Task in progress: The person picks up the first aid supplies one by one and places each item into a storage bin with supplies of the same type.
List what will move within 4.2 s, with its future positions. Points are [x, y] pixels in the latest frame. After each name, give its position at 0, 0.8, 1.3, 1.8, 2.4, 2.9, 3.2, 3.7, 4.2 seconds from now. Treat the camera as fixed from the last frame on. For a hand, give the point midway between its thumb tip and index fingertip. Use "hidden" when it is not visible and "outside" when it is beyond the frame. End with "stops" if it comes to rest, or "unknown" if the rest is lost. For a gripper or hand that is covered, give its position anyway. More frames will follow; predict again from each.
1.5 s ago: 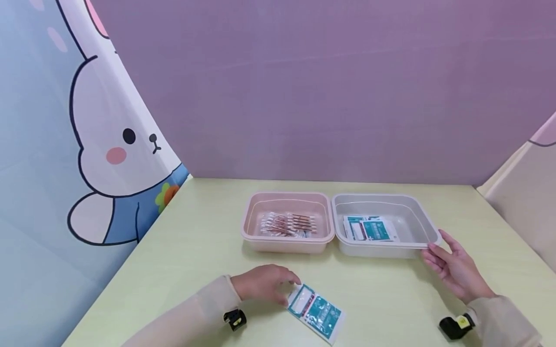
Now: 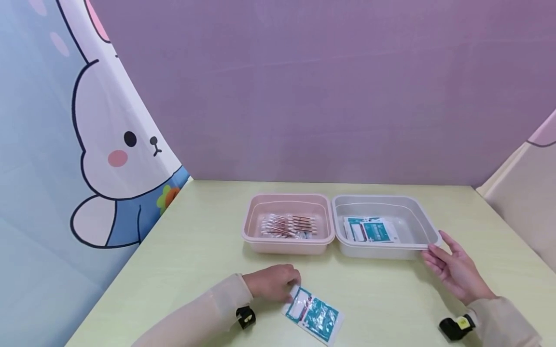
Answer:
teal and white bandage packet: [313, 314] [343, 293] [353, 244] [362, 218] [360, 208] [356, 209] [357, 213] [363, 221] hidden
left hand: [293, 297] [317, 269] [322, 237] [330, 213] [331, 205] [330, 206] [333, 206] [342, 211] unknown

